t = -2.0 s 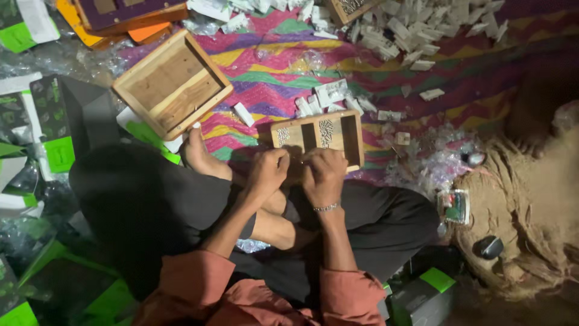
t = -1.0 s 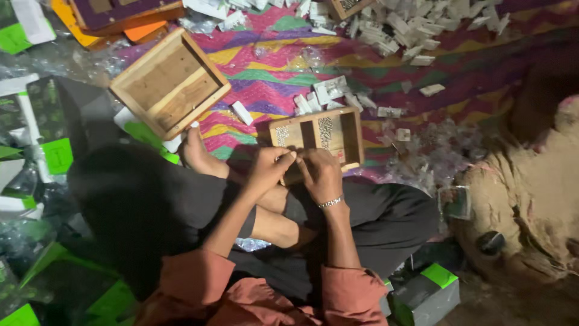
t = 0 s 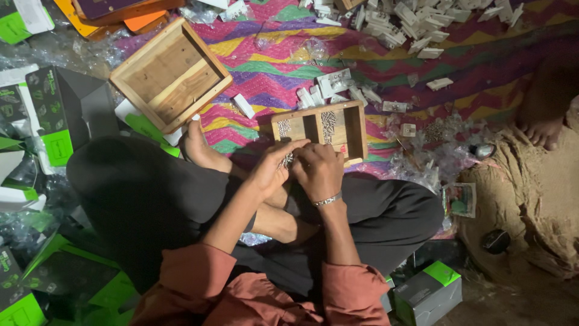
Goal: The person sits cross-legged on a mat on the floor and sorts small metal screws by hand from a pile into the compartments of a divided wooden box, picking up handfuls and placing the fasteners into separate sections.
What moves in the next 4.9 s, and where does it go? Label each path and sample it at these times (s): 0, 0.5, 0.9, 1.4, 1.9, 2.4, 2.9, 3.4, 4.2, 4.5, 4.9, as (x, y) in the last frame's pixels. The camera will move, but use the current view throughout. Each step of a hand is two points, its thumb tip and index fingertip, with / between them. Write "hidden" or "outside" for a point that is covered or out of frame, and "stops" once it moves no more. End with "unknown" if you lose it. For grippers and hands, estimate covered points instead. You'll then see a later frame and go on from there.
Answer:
handful of small metal screws: (288, 160) hidden hidden hidden hidden hidden hidden (288, 176) stops
left hand: (293, 145)/(305, 142) (301, 155)/(303, 155) (306, 158)/(306, 158) (298, 156)/(296, 157) (297, 158)/(295, 160) (307, 161)/(304, 164) (299, 162)/(298, 168) (292, 155)/(304, 161) (300, 166)/(303, 170) (300, 166)/(301, 170) (303, 175)/(302, 173)
right hand: (295, 163)/(297, 153) (308, 158)/(310, 154) (309, 165)/(311, 153) (312, 161)/(309, 153) (317, 162)/(312, 156) (328, 171)/(324, 166) (302, 171)/(305, 165) (296, 184)/(300, 172) (308, 169)/(308, 161) (307, 174)/(304, 160) (308, 182)/(309, 174)

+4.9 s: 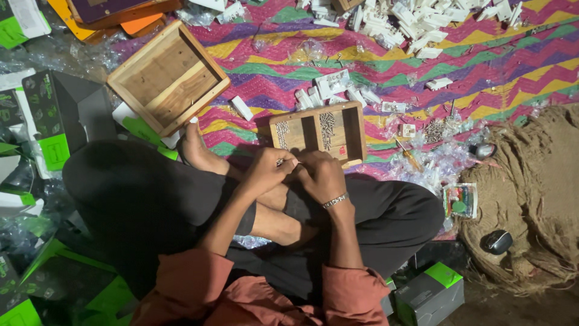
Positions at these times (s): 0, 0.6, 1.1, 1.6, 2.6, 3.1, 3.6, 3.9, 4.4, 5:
left hand: (296, 162)/(295, 161) (291, 167)/(290, 165) (292, 163)/(292, 162) (291, 161)/(288, 159) (271, 145)/(274, 155) (234, 147)/(239, 157) (237, 140)/(243, 148) (236, 140)/(242, 149) (249, 149)/(236, 158) (270, 145)/(260, 153)
right hand: (300, 168)/(302, 161) (303, 170)/(302, 161) (309, 167)/(306, 160) (304, 172)/(300, 159) (289, 161)/(292, 157) (265, 163)/(268, 162) (271, 155)/(270, 148) (265, 164)/(269, 160) (337, 123)/(340, 118) (357, 109)/(355, 126)

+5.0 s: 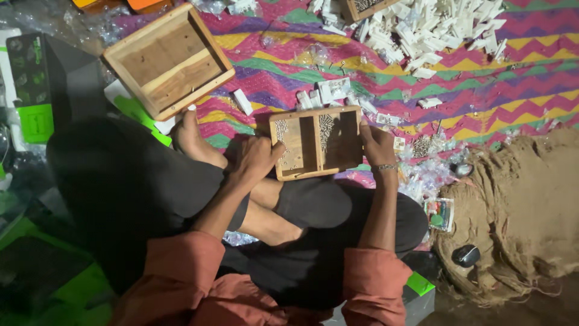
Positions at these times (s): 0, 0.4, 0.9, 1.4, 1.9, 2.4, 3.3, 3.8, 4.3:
two-compartment wooden box: (317, 142) (317, 140) (321, 146) (322, 138) (328, 123) (329, 114) (324, 108) (299, 91) (309, 141)
left hand: (283, 144)/(271, 150) (279, 146)/(269, 149) (276, 139)/(266, 159) (281, 148)/(273, 153) (257, 137)/(250, 146) (245, 127)/(242, 136) (246, 126)/(248, 138) (231, 127)/(249, 115) (281, 134)/(270, 132)
right hand: (365, 121)/(359, 135) (363, 125)/(355, 135) (372, 132)/(362, 146) (386, 123)/(355, 134) (338, 135)/(315, 120) (320, 127)/(289, 119) (320, 132)/(289, 120) (321, 134)/(289, 115) (349, 130)/(345, 124)

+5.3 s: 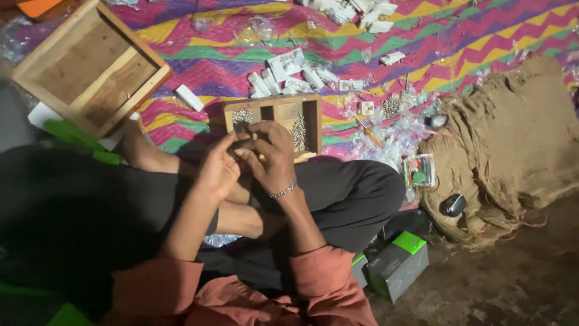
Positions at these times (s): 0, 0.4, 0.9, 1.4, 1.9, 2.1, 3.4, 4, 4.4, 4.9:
left hand: (232, 134)/(244, 135) (249, 154)/(249, 150) (247, 148)/(250, 154) (249, 146)/(250, 146) (241, 141)/(240, 142) (240, 138)/(236, 144) (223, 124)/(222, 131) (221, 125)/(220, 128) (229, 128)/(224, 141) (239, 130)/(221, 138)
right hand: (239, 152)/(244, 142) (252, 148)/(255, 143) (255, 151)/(256, 145) (267, 150)/(261, 137) (254, 146)/(250, 137) (254, 142)/(249, 132) (240, 134)/(236, 123) (235, 138)/(229, 118) (245, 138)/(248, 132) (341, 94)/(343, 87)

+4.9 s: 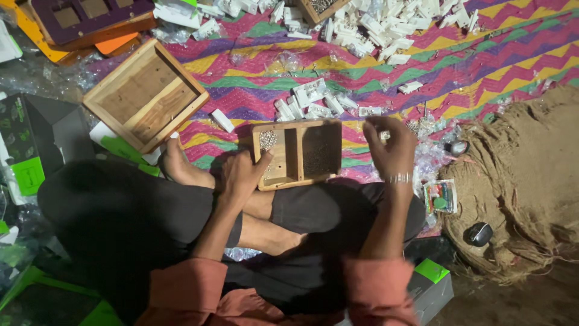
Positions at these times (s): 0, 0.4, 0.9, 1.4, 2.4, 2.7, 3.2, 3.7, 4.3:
two-compartment wooden box: (297, 154) (298, 151) (290, 143) (280, 122) (275, 109) (277, 108) (270, 103) (270, 95) (274, 98)
left hand: (272, 154)/(256, 161) (269, 150)/(256, 157) (256, 154)/(249, 163) (245, 150)/(244, 163) (188, 137)/(194, 155) (192, 138)/(199, 157) (187, 135)/(197, 151) (196, 133)/(203, 148) (195, 133)/(201, 149)
right hand: (365, 125)/(367, 119) (339, 88)/(343, 84) (369, 87)/(370, 79) (352, 102)/(349, 102) (254, 142)/(257, 121) (259, 138)/(259, 129) (261, 138)/(259, 136) (258, 135)/(255, 124) (259, 129)/(255, 132)

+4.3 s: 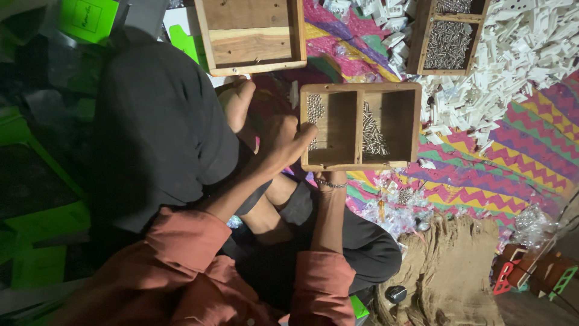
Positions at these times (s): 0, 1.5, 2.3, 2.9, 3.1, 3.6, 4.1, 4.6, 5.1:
two-compartment wooden box: (360, 127) (347, 128) (354, 130) (354, 136) (352, 135) (351, 160) (351, 167) stops
small clear plastic packet: hidden hidden hidden hidden hidden hidden (388, 188) (379, 189) (376, 184)
left hand: (313, 127)/(298, 138) (311, 132)/(295, 142) (323, 145)/(313, 158) (321, 143)/(311, 156) (322, 141)/(309, 151) (332, 156)/(314, 159) (333, 146)/(322, 163) outside (357, 193)/(350, 206)
right hand: (332, 142)/(324, 141) (371, 155)/(342, 130) (355, 158)/(357, 146) (359, 157)/(354, 150) (361, 163)/(367, 159) (399, 194)/(411, 192) (391, 194)/(401, 188) (385, 192)/(393, 187) (378, 189)/(387, 180)

